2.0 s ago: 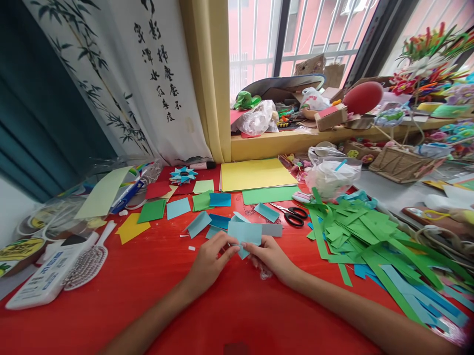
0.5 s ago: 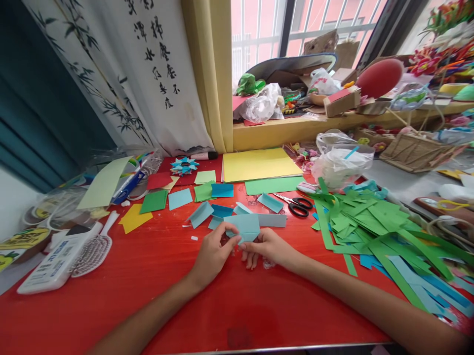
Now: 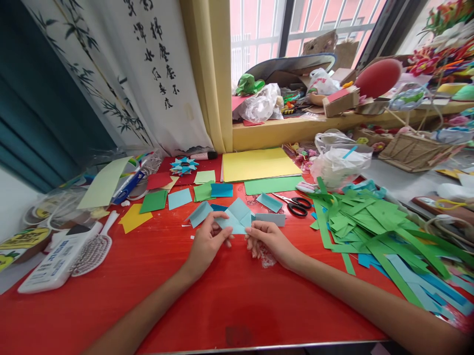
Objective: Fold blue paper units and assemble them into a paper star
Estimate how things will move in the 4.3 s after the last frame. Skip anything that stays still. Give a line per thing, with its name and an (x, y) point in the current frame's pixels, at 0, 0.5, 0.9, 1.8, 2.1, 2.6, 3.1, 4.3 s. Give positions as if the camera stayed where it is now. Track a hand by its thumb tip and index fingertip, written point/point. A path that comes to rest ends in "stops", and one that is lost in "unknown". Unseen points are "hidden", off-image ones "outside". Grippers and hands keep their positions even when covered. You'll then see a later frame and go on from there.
light blue origami paper: (236, 218) (239, 232) (239, 233) (239, 236) (242, 239) (244, 243) stops
left hand: (231, 226)/(228, 220) (228, 224)/(225, 220) (228, 225)/(226, 226) (227, 228)/(228, 224) (230, 242)/(239, 236) (231, 247)/(243, 241) (231, 248)/(246, 242) (236, 238)/(244, 235)
right hand: (247, 228)/(248, 240) (249, 223)/(246, 233) (249, 223)/(245, 233) (249, 223)/(243, 232) (248, 227)/(238, 231) (249, 228)/(241, 229) (249, 229)/(242, 232) (249, 232)/(243, 234)

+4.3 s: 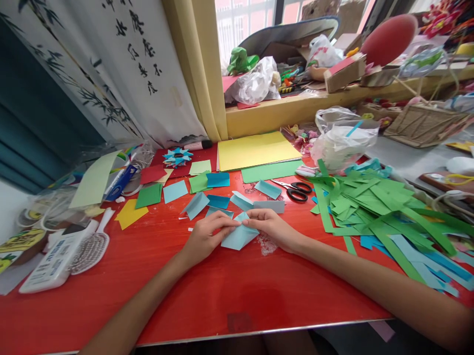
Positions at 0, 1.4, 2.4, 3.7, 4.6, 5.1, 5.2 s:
light blue origami paper: (240, 233) (241, 241) (239, 225) (242, 227) (241, 221) (239, 227) (239, 227)
left hand: (233, 229)/(241, 224) (240, 230)/(236, 233) (225, 213)/(224, 218) (231, 220)/(236, 220) (234, 223)/(231, 216) (230, 218)/(231, 215) (230, 218)/(232, 214)
right hand: (245, 221)/(240, 224) (241, 233)/(250, 240) (241, 216)/(244, 225) (243, 218)/(240, 215) (243, 216)/(243, 215) (243, 215)/(241, 215) (244, 214)/(240, 213)

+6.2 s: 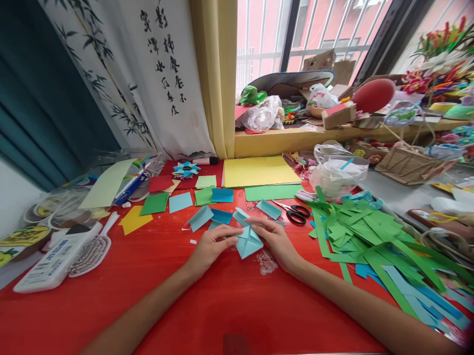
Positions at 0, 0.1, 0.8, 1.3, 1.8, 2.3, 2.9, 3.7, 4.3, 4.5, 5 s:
light blue origami paper: (248, 242) (247, 239) (244, 246) (243, 249) (241, 249) (242, 251) (242, 251) (241, 233) (242, 237) (242, 234) (238, 244)
left hand: (237, 238)/(243, 231) (236, 236)/(243, 229) (238, 237)/(243, 229) (239, 236)/(243, 231) (238, 235)/(239, 241) (238, 235)/(236, 247) (238, 233)/(238, 241) (237, 235)/(239, 229) (233, 234)/(237, 233) (229, 231)/(232, 232) (235, 237)/(241, 229)
right hand: (254, 226)/(246, 222) (253, 225)/(246, 219) (247, 233)/(241, 233) (246, 235)/(240, 237) (245, 239)/(241, 243) (242, 245)/(247, 253) (242, 245)/(251, 253) (247, 234)/(240, 231) (251, 232)/(243, 231) (253, 231)/(244, 231) (243, 243)/(244, 243)

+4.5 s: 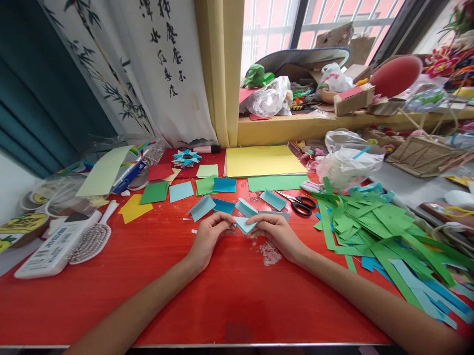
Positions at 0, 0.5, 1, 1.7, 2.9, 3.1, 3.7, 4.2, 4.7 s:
light blue origami paper: (245, 225) (241, 235) (243, 236) (245, 230) (244, 225) (244, 226) (243, 230) (244, 229) (245, 227)
left hand: (232, 222)/(235, 223) (238, 228)/(244, 219) (242, 229)/(243, 228) (245, 232)/(239, 239) (238, 226)/(243, 218) (240, 228)/(241, 218) (240, 230)/(238, 228) (241, 230)/(242, 223) (239, 229)/(245, 225)
right hand: (257, 222)/(248, 221) (246, 234)/(248, 233) (251, 228)/(250, 233) (251, 225)/(248, 234) (251, 224)/(249, 220) (251, 224)/(251, 220) (249, 229)/(250, 224) (251, 226)/(248, 224) (254, 223)/(250, 223)

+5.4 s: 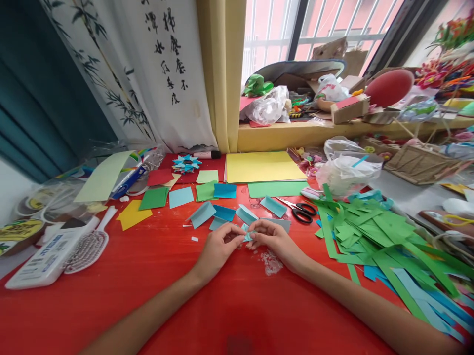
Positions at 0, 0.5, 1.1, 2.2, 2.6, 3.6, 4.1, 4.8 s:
left hand: (243, 237)/(245, 236) (245, 237)/(244, 228) (246, 238)/(242, 244) (246, 240)/(248, 228) (245, 246)/(254, 230) (243, 235)/(247, 238) (232, 226)/(240, 221) (233, 232)/(239, 232)
right hand: (252, 234)/(250, 232) (252, 231)/(248, 228) (252, 229)/(251, 233) (249, 239)/(247, 247) (251, 239)/(247, 246) (248, 240)/(247, 252) (252, 233)/(252, 245) (248, 240)/(250, 254)

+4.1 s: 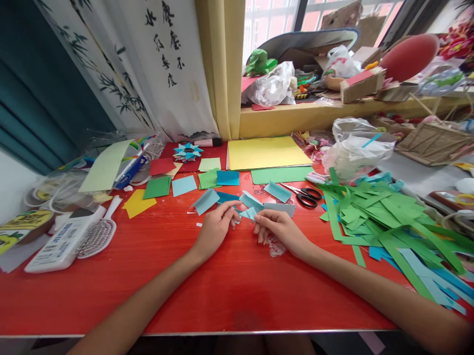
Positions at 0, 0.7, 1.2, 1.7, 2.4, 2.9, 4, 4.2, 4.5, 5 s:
light blue origami paper: (249, 214) (248, 218) (250, 218) (250, 218) (248, 231) (251, 239) (262, 199) (260, 194) stops
light blue half-folded paper: (206, 201) (206, 201) (206, 201) (206, 201) (206, 201) (206, 201) (206, 201) (210, 197) (245, 223) (247, 232)
left hand: (236, 210)/(244, 206) (238, 215)/(244, 216) (240, 214)/(243, 221) (239, 211)/(242, 214) (250, 231)/(249, 235) (253, 242)/(256, 239) (228, 208)/(236, 199) (208, 195)/(210, 184) (232, 217)/(243, 207) (244, 222)/(245, 224)
right hand: (257, 216)/(257, 228) (253, 223)/(255, 236) (253, 222)/(256, 234) (253, 222)/(256, 234) (253, 232)/(255, 243) (260, 234)/(253, 235) (266, 207)/(267, 226) (271, 204)/(267, 229) (249, 234)/(245, 221) (250, 233)/(244, 217)

